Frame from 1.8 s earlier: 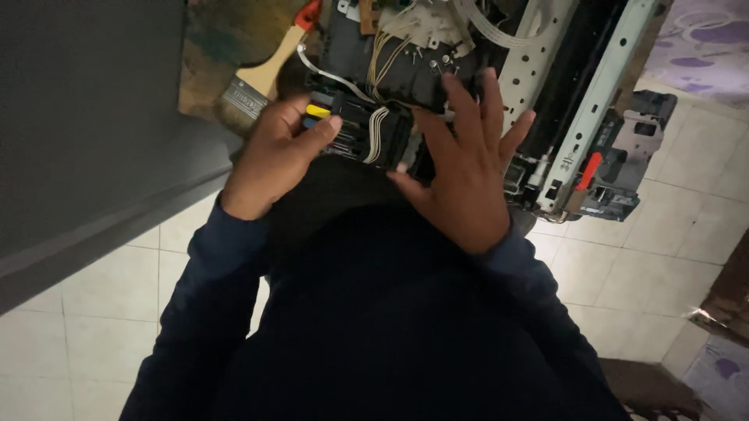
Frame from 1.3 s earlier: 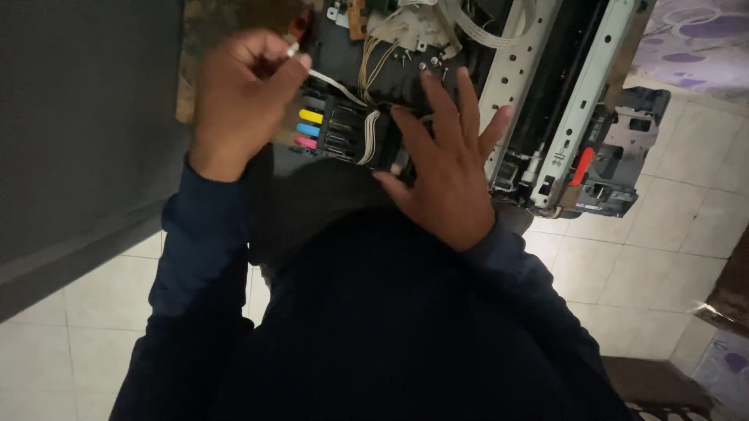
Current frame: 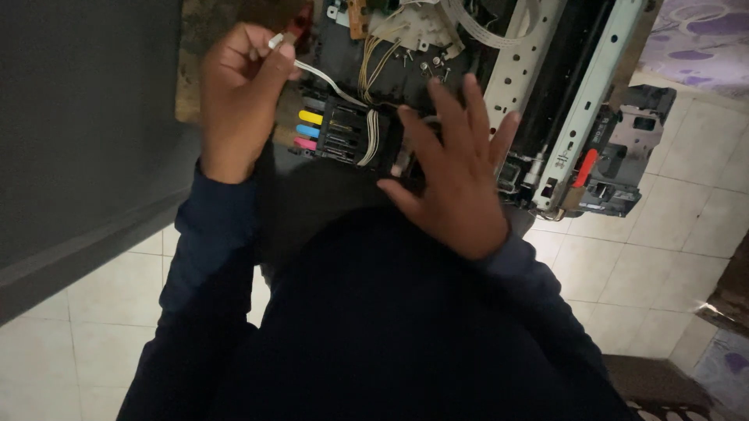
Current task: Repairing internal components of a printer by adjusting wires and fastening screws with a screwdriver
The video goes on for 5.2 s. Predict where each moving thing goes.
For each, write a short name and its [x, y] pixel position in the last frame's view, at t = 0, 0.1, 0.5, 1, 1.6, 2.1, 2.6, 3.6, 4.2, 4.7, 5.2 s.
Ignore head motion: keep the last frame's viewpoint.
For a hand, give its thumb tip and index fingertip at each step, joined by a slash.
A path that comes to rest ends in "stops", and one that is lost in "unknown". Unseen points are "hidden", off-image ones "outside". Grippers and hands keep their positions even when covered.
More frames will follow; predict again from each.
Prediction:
left hand: [286, 47]/[279, 65] [285, 53]/[279, 67] [276, 61]/[278, 68] [268, 52]/[268, 64] [300, 84]/[304, 76] [292, 77]/[304, 70] [296, 86]/[292, 59] [405, 67]/[422, 55] [397, 60]/[426, 60] [417, 52]/[439, 53] [418, 73]/[420, 69]
right hand: [380, 186]/[400, 114] [386, 180]/[411, 114] [417, 186]/[435, 133] [426, 179]/[445, 113] [475, 200]/[505, 152] [471, 201]/[502, 158] [512, 155]/[543, 118] [507, 173]/[534, 135] [500, 173]/[525, 139] [492, 177]/[517, 141] [493, 174]/[518, 140]

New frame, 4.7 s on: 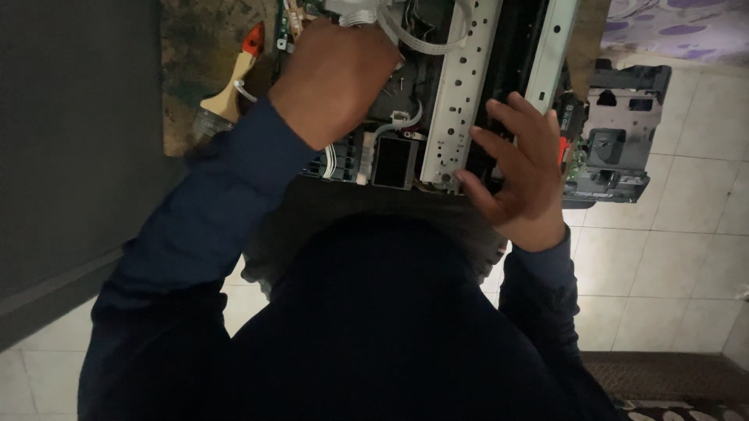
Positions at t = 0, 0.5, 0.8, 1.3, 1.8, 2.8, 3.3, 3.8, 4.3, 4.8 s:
left hand: [375, 65]/[395, 64] [376, 84]/[375, 81] [367, 65]/[368, 62] [411, 119]/[402, 134] [452, 142]/[445, 154] [323, 72]/[326, 34] [375, 115]/[388, 113] [452, 131]/[453, 127] [441, 138]/[456, 133] [437, 125]/[453, 111]
right hand: [456, 173]/[473, 136] [457, 170]/[475, 135] [463, 170]/[480, 135] [469, 167]/[485, 137] [468, 160]/[476, 143] [497, 155]/[511, 139] [489, 157]/[504, 137] [472, 169]/[486, 152] [468, 164]/[484, 138] [497, 164]/[489, 148]

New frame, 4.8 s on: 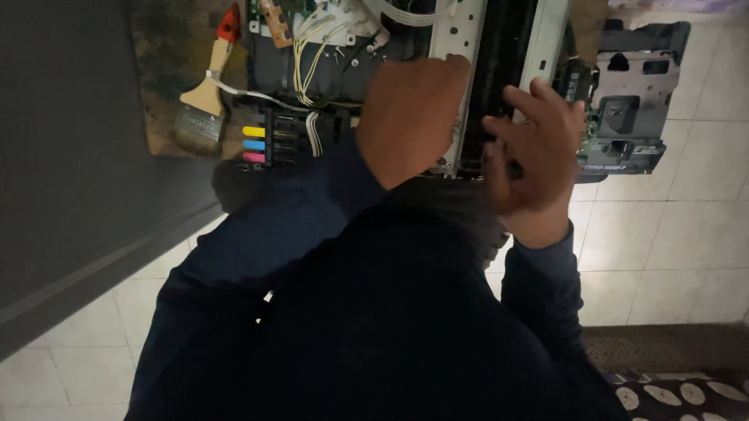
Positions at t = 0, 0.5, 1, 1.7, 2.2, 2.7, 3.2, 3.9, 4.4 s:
left hand: [431, 104]/[448, 87] [436, 102]/[453, 70] [453, 99]/[454, 69] [463, 95]/[468, 59] [455, 94]/[467, 56] [465, 81]/[471, 45] [468, 70]/[479, 14] [471, 59]/[468, 47] [477, 72]/[470, 58]
right hand: [497, 142]/[487, 125] [493, 139]/[481, 123] [458, 144]/[455, 136] [451, 112]/[452, 127] [452, 111]/[454, 116] [448, 94]/[440, 75] [446, 99]/[437, 75] [441, 114]/[449, 117] [445, 111]/[444, 91]

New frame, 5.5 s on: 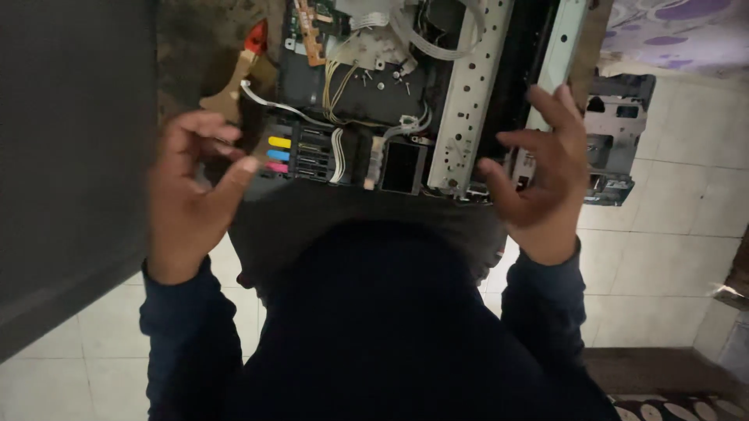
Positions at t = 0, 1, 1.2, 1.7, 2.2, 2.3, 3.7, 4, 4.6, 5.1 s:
small white plastic clip: [410, 122] hidden hidden hidden [390, 112] [394, 102] [448, 175] [446, 176] [443, 181] [531, 200]
left hand: [250, 158]/[221, 128] [301, 179]/[256, 101] [301, 179]/[256, 101] [301, 176]/[255, 100] [302, 178]/[256, 102] [296, 168]/[220, 97] [454, 182]/[446, 161] [449, 178]/[449, 151] [442, 189]/[446, 160] [516, 220]/[542, 161]
right hand: [483, 158]/[506, 138] [403, 119]/[401, 116] [401, 118]/[406, 120] [417, 105]/[413, 114] [397, 88]/[401, 99] [406, 80]/[402, 85] [455, 186]/[443, 155] [453, 183]/[448, 159] [449, 185]/[455, 175] [531, 201]/[532, 198]

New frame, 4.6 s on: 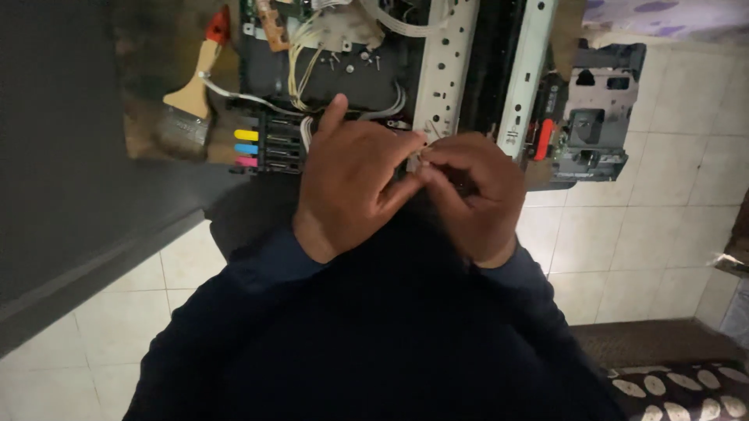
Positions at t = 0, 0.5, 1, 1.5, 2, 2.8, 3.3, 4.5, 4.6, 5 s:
small white plastic clip: [415, 161] [508, 176] [515, 164] [514, 165] [519, 163] [509, 168] [511, 170] hidden hidden hidden
left hand: [418, 171]/[418, 139] [499, 199]/[518, 134] [495, 189]/[532, 100] [494, 192]/[522, 105] [491, 200]/[520, 101] [500, 194]/[525, 106] [490, 203]/[519, 112] [140, 111]/[97, 80] [140, 108]/[97, 76] [148, 116]/[97, 81]
right hand: [423, 166]/[429, 155] [511, 178]/[512, 174] [519, 166]/[522, 162] [524, 165]/[523, 161] [523, 159]/[524, 163] [518, 166]/[522, 169] [515, 175]/[521, 173] [521, 71]/[527, 60] [521, 71]/[527, 60] [511, 60]/[515, 54]

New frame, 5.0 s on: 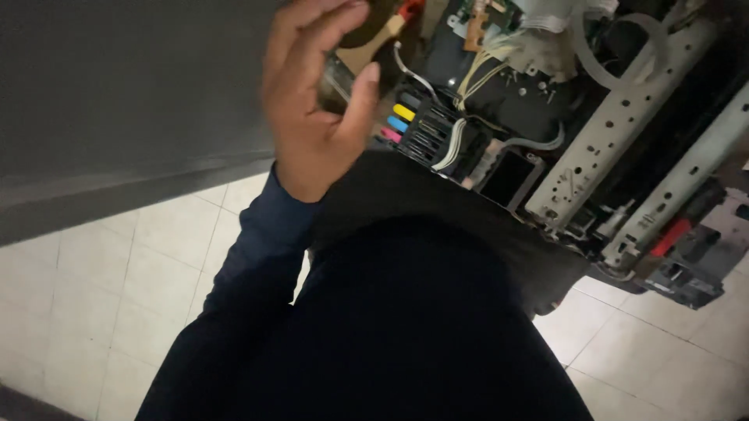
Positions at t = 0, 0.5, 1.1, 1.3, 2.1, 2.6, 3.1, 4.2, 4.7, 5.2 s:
black ink damper assembly with colored tabs: [428, 133] [428, 133] [428, 133] [428, 133] [428, 133] [428, 133] [428, 133] [424, 125] [441, 125] [485, 129]
translucent plastic strip: hidden hidden hidden hidden [549, 45] [640, 111] [654, 163] hidden hidden hidden
left hand: [366, 55]/[356, 10] [387, 68]/[388, 17] [393, 121]/[377, 66] [414, 152]/[400, 78] [417, 162]/[409, 75] [418, 163]/[408, 80] [415, 161]/[406, 88] [376, 123]/[395, 81] [423, 163]/[405, 61] [488, 172]/[474, 111]
right hand: [671, 138]/[677, 134] [662, 185]/[669, 188] [576, 130]/[589, 132] [557, 91]/[572, 91] [563, 64]/[569, 70] [650, 119]/[653, 127] [658, 173]/[675, 134] [440, 187]/[481, 148] [449, 177]/[501, 136] [506, 184]/[570, 149]

